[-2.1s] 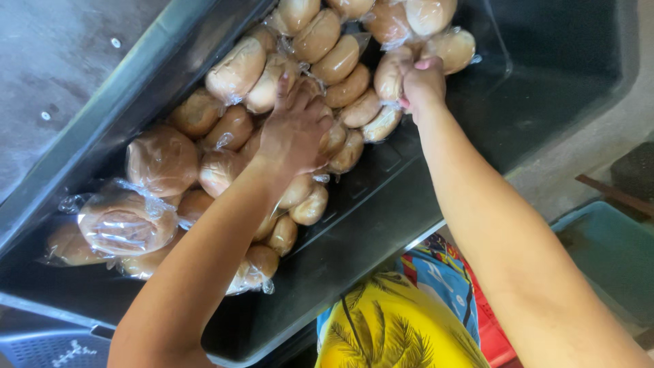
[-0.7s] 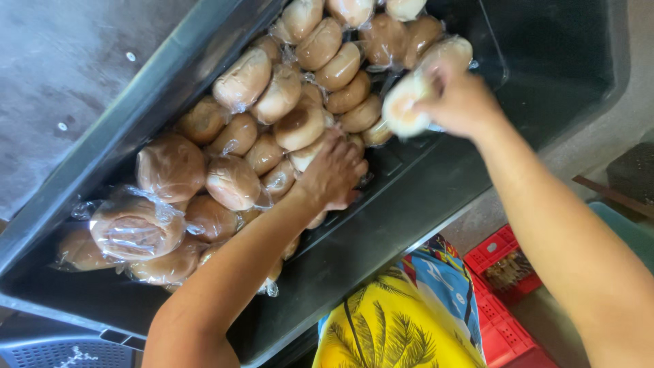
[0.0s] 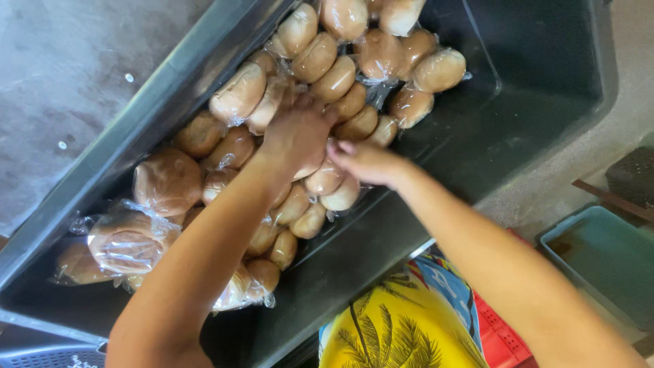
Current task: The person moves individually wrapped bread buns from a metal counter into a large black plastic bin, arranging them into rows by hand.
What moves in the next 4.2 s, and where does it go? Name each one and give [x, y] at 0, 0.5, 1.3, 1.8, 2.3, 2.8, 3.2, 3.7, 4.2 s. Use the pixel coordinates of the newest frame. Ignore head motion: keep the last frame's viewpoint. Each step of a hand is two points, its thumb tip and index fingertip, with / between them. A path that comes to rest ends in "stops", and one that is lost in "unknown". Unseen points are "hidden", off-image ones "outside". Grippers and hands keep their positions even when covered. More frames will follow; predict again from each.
golden wrapped bun: [379, 55] [376, 60] [363, 132] stops
pale wrapped bun: [401, 14] [379, 12] [361, 11] hidden hidden hidden hidden hidden hidden
brown wrapped bun: [417, 49] [417, 49] [417, 49] [417, 49] [417, 49] [408, 58] [401, 66] [391, 77] [401, 68]
right hand: [334, 143]/[345, 135] [365, 84]/[391, 37] [385, 81]/[391, 67] [376, 42]/outside [385, 52]/[383, 47] [396, 77]/[379, 43] [392, 90]/[414, 50] [406, 56]/[413, 47] [410, 86]/[430, 47]

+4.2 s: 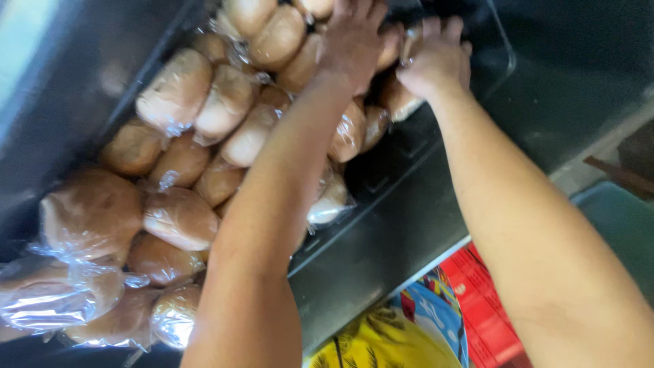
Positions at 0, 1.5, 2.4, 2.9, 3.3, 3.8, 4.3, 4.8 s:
pale wrapped bun: hidden [520, 188] [424, 100] [405, 109] stops
golden wrapped bun: [345, 131] [345, 131] [345, 131] [345, 131] [329, 128] [383, 136] [451, 98] outside
golden wrapped bun: [92, 217] [92, 217] [92, 217] [92, 217] [92, 217] [92, 217] [99, 229] [437, 63]
brown wrapped bun: [386, 49] [356, 42] stops
left hand: [362, 85]/[400, 30] [430, 103]/[412, 86] [398, 74]/[405, 45] [389, 34]/[387, 4] [306, 197]/[289, 153] [116, 291]/[41, 290] [143, 251]/[23, 238] [466, 70]/[398, 51]
right hand: [400, 70]/[423, 20] [586, 110]/[474, 76] [427, 79]/[450, 57] [380, 54]/[394, 37] [331, 167]/[335, 103] [378, 152]/[381, 105] [452, 118]/[449, 79] outside

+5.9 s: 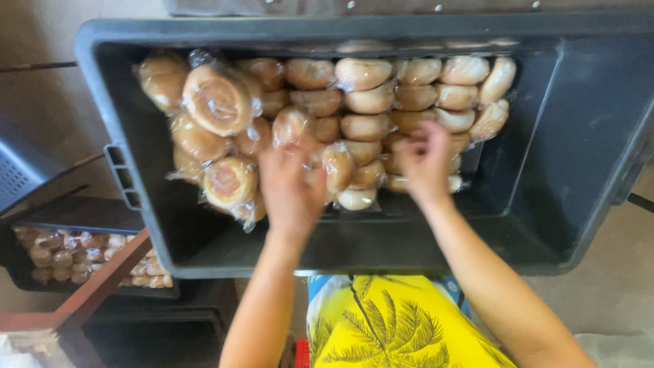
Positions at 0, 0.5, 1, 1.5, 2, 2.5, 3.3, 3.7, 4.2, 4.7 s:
golden wrapped bun: [218, 99] [223, 86] [462, 160] [508, 192] [480, 180] [468, 180] stops
golden wrapped bun: [337, 167] [379, 182] [478, 148] stops
golden wrapped bun: [292, 128] [292, 128] [292, 128] [292, 128] [292, 128] [292, 128] [329, 135] [420, 67] stops
golden wrapped bun: [229, 183] [229, 183] [229, 183] [229, 183] [229, 183] [229, 183] [235, 176] [379, 156] hidden hidden
golden wrapped bun: [253, 137] [253, 137] [253, 137] [253, 137] [253, 137] [253, 137] [253, 137] [253, 137] [253, 137] [274, 140]
left hand: [320, 168]/[312, 145] [256, 119]/[208, 66] [471, 188]/[463, 135] [494, 204]/[510, 171] [451, 186]/[457, 179] [439, 203]/[443, 182] [245, 194]/[219, 161] [384, 180]/[374, 128] [409, 96]/[411, 62] [254, 166]/[237, 132]
right hand: [400, 145]/[422, 124] [371, 197]/[392, 163] [465, 143]/[490, 162] [513, 177]/[513, 173] [471, 177]/[488, 178] [475, 170]/[475, 169] [317, 142]/[358, 117] [441, 78]/[436, 81] [419, 85]/[438, 62] [385, 98]/[402, 88]

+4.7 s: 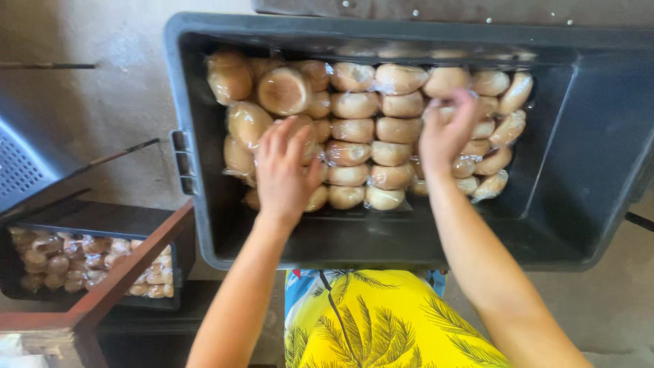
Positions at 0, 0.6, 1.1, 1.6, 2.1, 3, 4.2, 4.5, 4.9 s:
golden wrapped bun: [321, 138] [348, 144] [446, 135] [437, 134] [439, 134] stops
golden wrapped bun: [248, 125] [276, 138] [446, 189] [427, 160] [430, 159] [435, 157] stops
dimpled wrapped bun: [284, 91] [284, 91] [284, 91] [284, 91] [284, 91] [456, 197] [439, 179] stops
golden wrapped bun: [230, 77] [230, 77] [230, 77] [230, 77] [230, 77] [240, 76] [395, 178] [424, 197] [424, 197]
round wrapped bun: [281, 208] [281, 208] [281, 208] [281, 208] [281, 208] [281, 208] [281, 208] [273, 209] [436, 163]
golden wrapped bun: [239, 159] [239, 159] [239, 159] [239, 159] [239, 159] [239, 159] [239, 159] [242, 143] [250, 143]
left hand: [317, 160]/[307, 126] [283, 151]/[274, 118] [455, 181]/[436, 180] [434, 163]/[436, 162] [377, 199]/[375, 186] [254, 93]/[243, 53] [345, 204]/[344, 175] [275, 155]/[257, 127] [278, 156]/[263, 124]
right hand: [433, 103]/[449, 95] [347, 165]/[354, 145] [453, 150]/[461, 120] [443, 131]/[469, 108] [425, 122]/[447, 104] [467, 201]/[478, 173] [420, 171]/[439, 160] [264, 232]/[276, 192] [457, 169]/[447, 155]

